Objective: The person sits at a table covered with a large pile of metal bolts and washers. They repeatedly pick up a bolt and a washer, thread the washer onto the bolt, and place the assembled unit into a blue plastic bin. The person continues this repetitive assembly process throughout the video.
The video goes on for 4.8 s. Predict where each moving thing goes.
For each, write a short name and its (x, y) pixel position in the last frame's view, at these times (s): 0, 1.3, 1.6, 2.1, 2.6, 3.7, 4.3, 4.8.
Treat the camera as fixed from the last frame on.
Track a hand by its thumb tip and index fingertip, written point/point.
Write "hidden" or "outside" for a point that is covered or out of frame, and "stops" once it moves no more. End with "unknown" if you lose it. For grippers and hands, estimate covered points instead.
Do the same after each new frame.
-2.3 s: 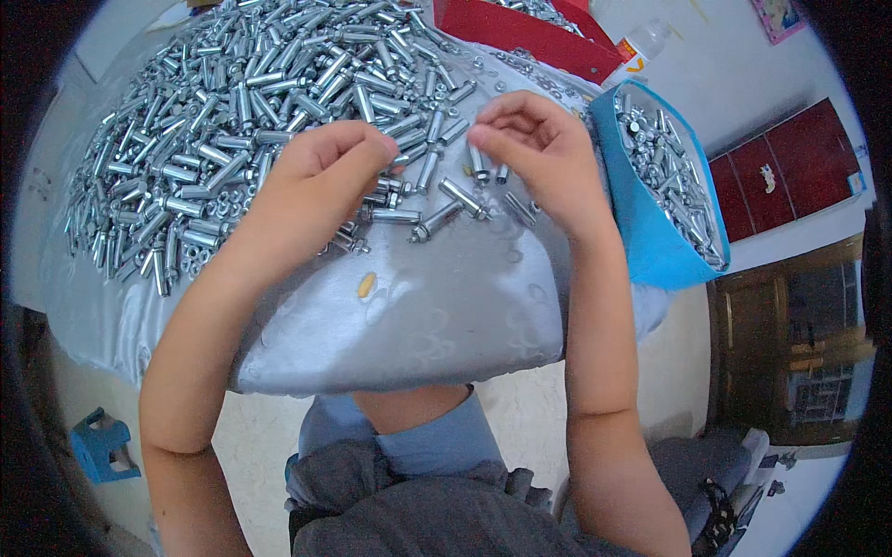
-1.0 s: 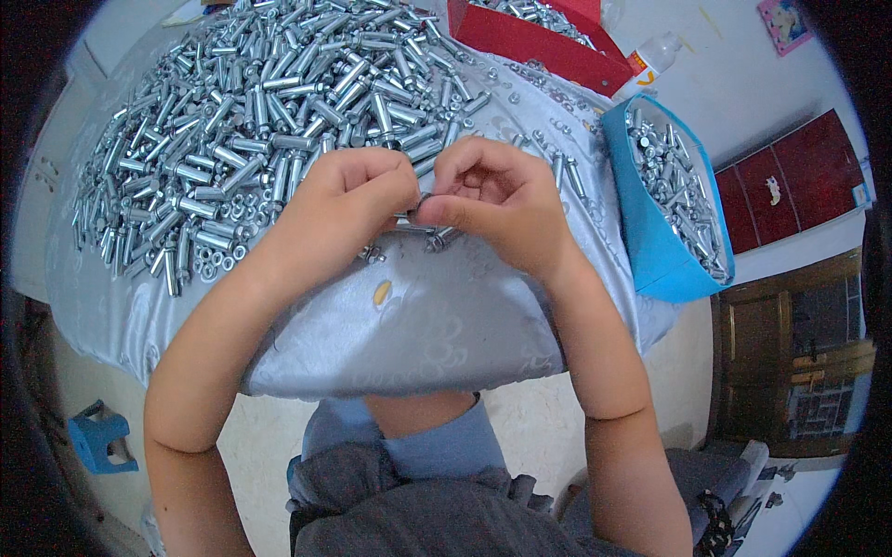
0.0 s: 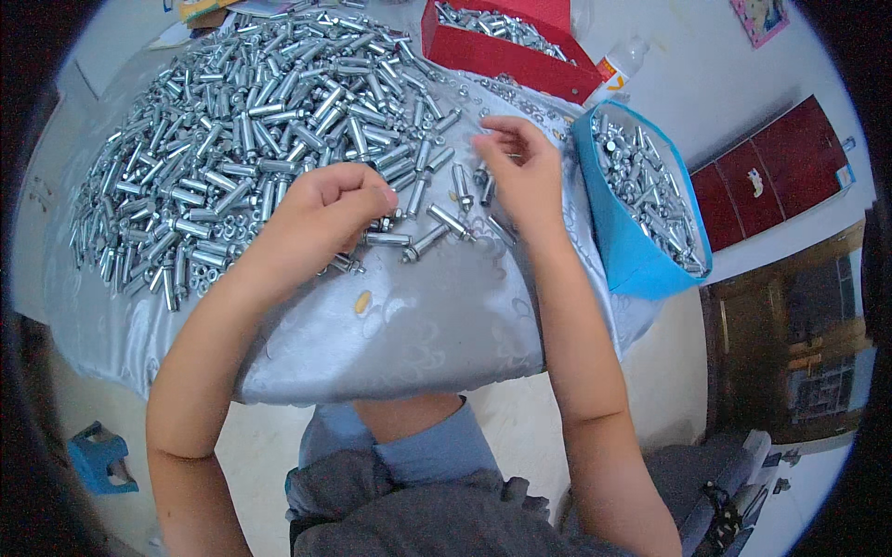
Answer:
silver sleeved expansion bolt: (394, 213) (385, 201) (386, 204) (387, 223) (387, 220) (378, 208) (375, 238) (372, 238)
small silver hex nut: hidden hidden hidden hidden (492, 150) (394, 199) (391, 241) (386, 240)
left hand: (391, 196)/(388, 213) (380, 191)/(384, 220) (386, 194)/(387, 224) (391, 197)/(390, 231) (395, 194)/(394, 222) (379, 184)/(387, 218) (394, 180)/(394, 247) (387, 174)/(384, 234)
right hand: (476, 143)/(483, 128) (401, 199)/(397, 192) (403, 202)/(396, 192) (424, 196)/(426, 172) (492, 161)/(503, 147) (403, 209)/(398, 190) (397, 249)/(385, 225) (393, 244)/(387, 215)

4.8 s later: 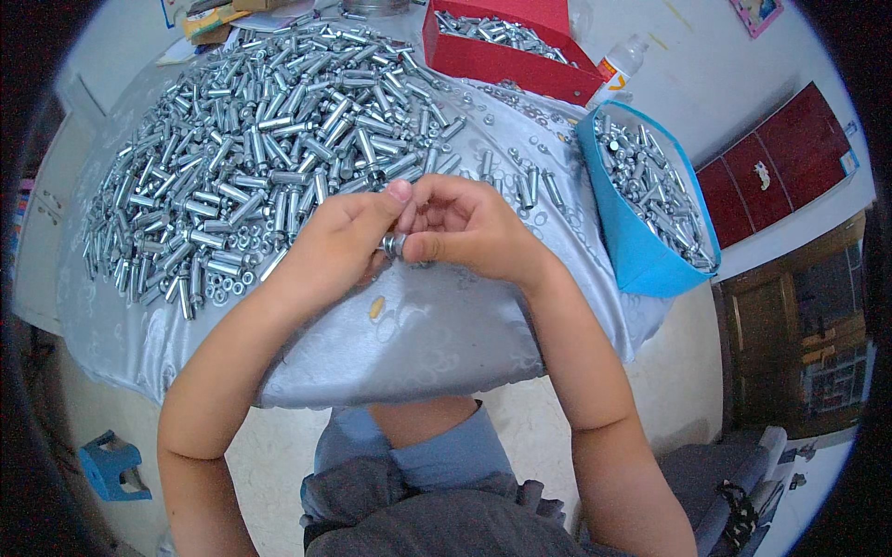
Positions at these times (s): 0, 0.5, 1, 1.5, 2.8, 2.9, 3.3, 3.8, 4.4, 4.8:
silver sleeved expansion bolt: (386, 244) (380, 209) (381, 214) (381, 212) (388, 234) (389, 230) (383, 224) (383, 226) hidden hidden
small silver hex nut: (400, 245) (396, 208) (396, 213) (395, 213) (400, 232) (403, 230) (397, 225) hidden hidden hidden
left hand: (399, 182)/(398, 239) (386, 160)/(383, 202) (388, 165)/(386, 207) (388, 164)/(385, 205) (404, 179)/(398, 213) (398, 184)/(394, 215) (380, 175)/(385, 193) (370, 182)/(381, 183) (417, 369)/(412, 358) (273, 99)/(351, 122)
right hand: (407, 249)/(400, 221) (404, 228)/(401, 203) (401, 237)/(407, 201) (414, 237)/(413, 194) (406, 250)/(412, 222) (408, 249)/(413, 225) (395, 227)/(410, 241) (391, 218)/(412, 267) (596, 120)/(559, 161) (521, 184)/(539, 180)

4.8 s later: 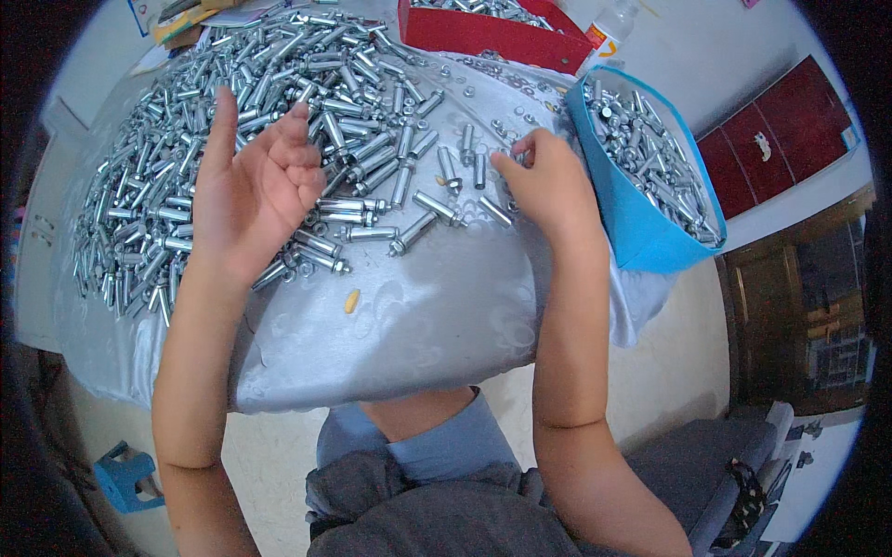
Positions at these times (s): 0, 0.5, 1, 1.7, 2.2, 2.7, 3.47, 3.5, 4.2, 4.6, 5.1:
left hand: (221, 95)/(303, 107) (221, 131)/(224, 117) (242, 131)/(245, 114) (238, 123)/(247, 107) (248, 118)/(250, 102) (245, 116)/(246, 100) (246, 101)/(250, 97) (246, 100)/(250, 97) (229, 111)/(213, 68) (227, 105)/(216, 60) (194, 110)/(206, 62)
right hand: (504, 157)/(524, 152) (507, 150)/(516, 153) (497, 139)/(499, 140) (491, 136)/(494, 138) (490, 133)/(493, 136) (492, 131)/(494, 136) (484, 133)/(488, 136) (484, 133)/(488, 135) (477, 140)/(480, 139) stops

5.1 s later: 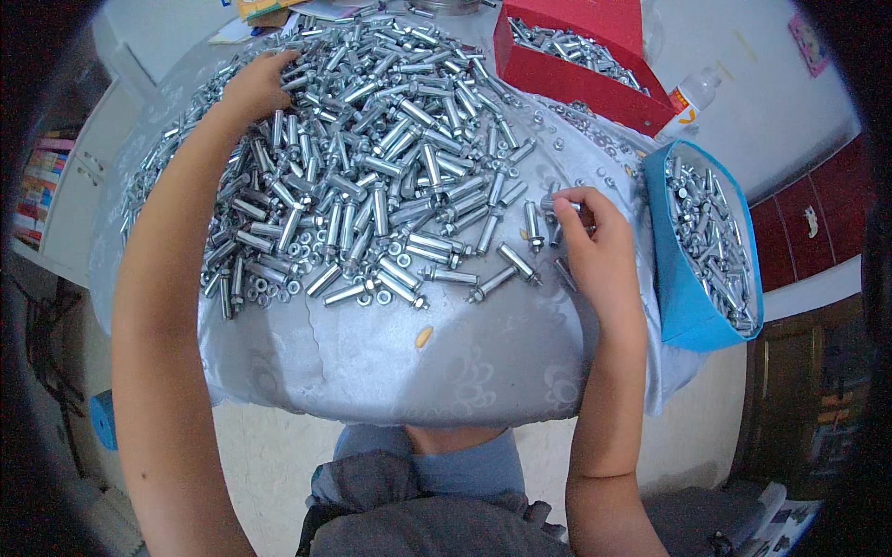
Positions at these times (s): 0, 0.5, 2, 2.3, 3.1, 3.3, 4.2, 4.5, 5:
silver sleeved expansion bolt: hidden hidden hidden (344, 131) (503, 205) (515, 204) (440, 193) (432, 201) (440, 215)
left hand: (280, 96)/(298, 50) (235, 103)/(241, 73) (326, 152)/(360, 130) (339, 137)/(353, 117) (502, 226)/(509, 182) (497, 229)/(515, 188) (456, 184)/(465, 187) (467, 197)/(464, 197) (480, 219)/(477, 225)
right hand: (562, 205)/(564, 202) (565, 202)/(565, 202) (552, 200)/(553, 195) (542, 198)/(535, 188) (525, 211)/(518, 187) (542, 200)/(528, 183) (615, 178)/(617, 185) (590, 214)/(597, 206) (567, 239)/(573, 229)

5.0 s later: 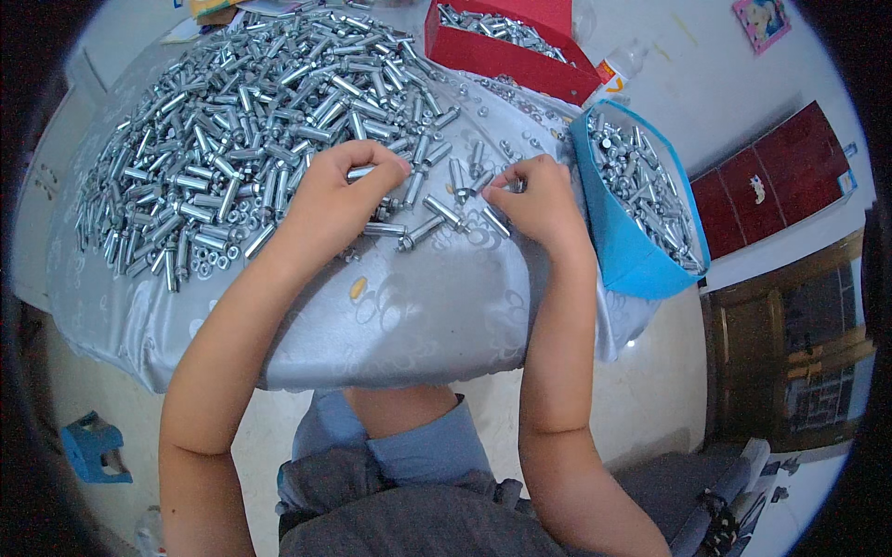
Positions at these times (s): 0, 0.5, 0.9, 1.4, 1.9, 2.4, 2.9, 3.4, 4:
silver sleeved expansion bolt: (365, 171) (362, 170) (337, 155) (336, 155) (369, 174) (371, 173) (391, 183) (386, 182) hidden
small metal washer: hidden hidden hidden (488, 178) (425, 169) (426, 175) (414, 184) hidden hidden
left hand: (402, 170)/(401, 179) (399, 161)/(401, 171) (377, 148)/(383, 155) (378, 146)/(384, 153) (406, 168)/(408, 183) (408, 166)/(416, 180) (400, 170)/(404, 189) (428, 181)/(421, 194) (440, 193)/(423, 220)
right hand: (495, 197)/(500, 188) (501, 192)/(505, 181) (502, 191)/(507, 184) (495, 186)/(499, 182) (432, 179)/(430, 162) (436, 188)/(437, 168) (418, 193)/(423, 179) (423, 185)/(421, 176) (479, 147)/(463, 149)

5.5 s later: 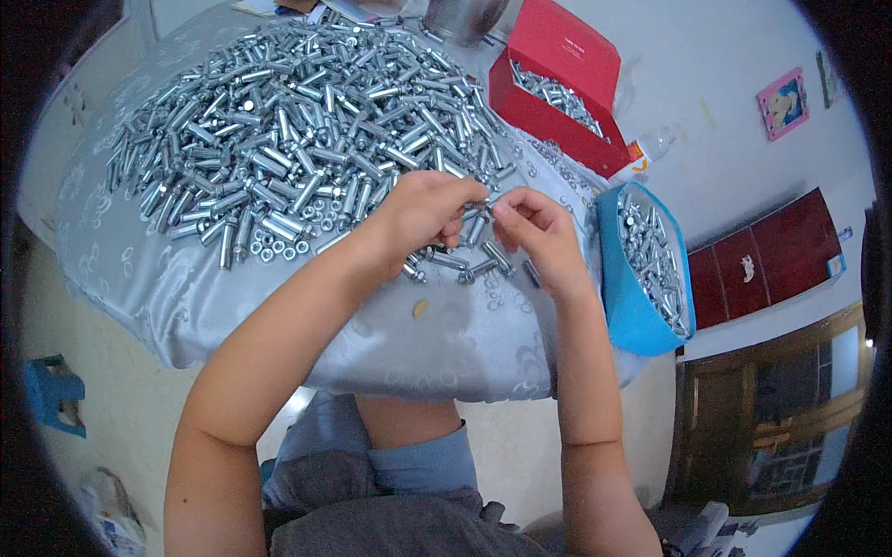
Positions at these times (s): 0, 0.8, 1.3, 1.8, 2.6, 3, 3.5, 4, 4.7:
silver sleeved expansion bolt: (478, 203) (491, 221) (489, 222) (471, 229) (476, 214) (472, 209) (474, 210) (477, 214) (480, 220)
small silver hex nut: (491, 203) (501, 219) (492, 221) hidden hidden (477, 211) (475, 211) (479, 217) (483, 223)
left hand: (480, 190)/(475, 210) (489, 210)/(478, 226) (485, 211)/(474, 228) (477, 211)/(471, 225) (474, 206)/(471, 221) (469, 199)/(464, 210) (470, 198)/(462, 207) unknown
right hand: (495, 211)/(494, 211) (510, 226)/(503, 222) (494, 230)/(491, 220) (482, 232)/(483, 217) (489, 224)/(491, 215) (481, 230)/(487, 205) (481, 226)/(476, 203) (481, 231)/(484, 208) (534, 204)/(533, 195)

